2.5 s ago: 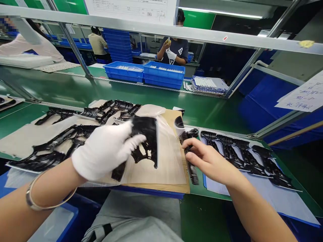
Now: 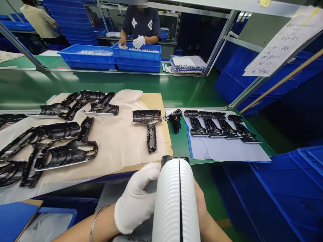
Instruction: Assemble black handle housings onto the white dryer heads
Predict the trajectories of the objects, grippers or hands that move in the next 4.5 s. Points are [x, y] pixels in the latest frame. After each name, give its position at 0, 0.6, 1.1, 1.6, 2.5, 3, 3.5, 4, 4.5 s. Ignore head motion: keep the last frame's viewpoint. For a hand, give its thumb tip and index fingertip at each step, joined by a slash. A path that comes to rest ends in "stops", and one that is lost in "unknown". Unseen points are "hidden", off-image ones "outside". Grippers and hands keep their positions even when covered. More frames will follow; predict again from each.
black and white half shell with loop: [168, 200] [168, 201] [171, 215] [172, 193] [156, 184] [163, 190] [165, 183] [159, 176] [175, 169]
black and white half shell: [188, 200] [189, 201] [192, 210] [179, 174] [168, 178] [175, 182] [177, 178] [171, 170] [176, 154]
left hand: [173, 193]/[168, 184] [175, 190]/[171, 183] [175, 201]/[192, 194] [180, 217]/[185, 180] [165, 171]/[175, 170] [167, 186]/[178, 179] [176, 200]/[175, 171] [156, 164]/[159, 155] [178, 203]/[166, 149]

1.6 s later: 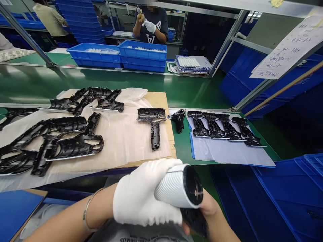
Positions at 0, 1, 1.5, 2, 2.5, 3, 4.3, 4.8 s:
black and white half shell with loop: [174, 190] [159, 181] [167, 186] [168, 180] [162, 172] [178, 166] [193, 184] [194, 196]
black and white half shell: [181, 173] [172, 179] [178, 180] [178, 175] [171, 166] [177, 151] [193, 165] [195, 176]
left hand: [183, 212]/[188, 177] [168, 168]/[178, 168] [171, 181]/[181, 175] [180, 196]/[179, 169] [161, 159]/[164, 152] [182, 198]/[171, 146] [185, 217]/[178, 155] [190, 217]/[184, 160]
right hand: [185, 198]/[172, 207] [186, 225]/[155, 236] unknown

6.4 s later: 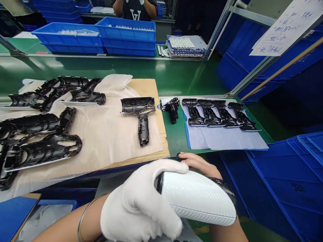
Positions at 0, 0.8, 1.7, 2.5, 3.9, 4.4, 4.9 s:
black and white half shell with loop: [197, 215] [191, 219] [180, 200] [174, 197] [151, 73] [151, 73] hidden
black and white half shell: [197, 192] [191, 197] [184, 186] [182, 187] [149, 70] [149, 70] hidden
left hand: [177, 189]/[185, 173] [175, 227]/[182, 174] [181, 224]/[181, 164] [172, 178]/[175, 157] unknown
right hand: [185, 172]/[178, 165] [191, 166]/[184, 161] unknown

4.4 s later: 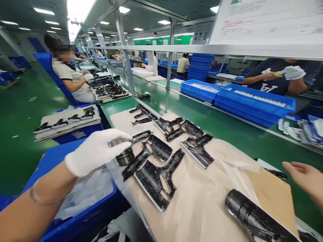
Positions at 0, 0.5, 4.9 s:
black and white half shell with loop: [126, 155] [122, 151] outside
left hand: [131, 142]/[132, 140] [123, 135]/[128, 139] unknown

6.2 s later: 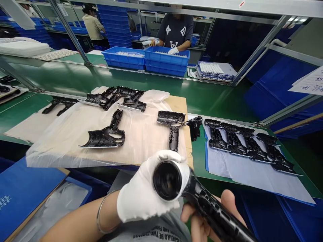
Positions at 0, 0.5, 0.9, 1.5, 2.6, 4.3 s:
black and white half shell: [181, 173] [188, 157] [192, 159] [196, 165] [203, 188] [209, 209]
black and white half shell with loop: [171, 188] [189, 174] [193, 177] [196, 185] [203, 213] [210, 234]
left hand: [182, 208]/[181, 161] [186, 211]/[180, 160] [189, 213]/[184, 159] [191, 216]/[187, 161] [189, 233]/[194, 175] outside/[202, 200]
right hand: [223, 191]/[183, 227] [211, 225]/[181, 199] [203, 225]/[184, 198] [192, 217]/[180, 204] [195, 205]/[187, 178] [200, 185]/[192, 177]

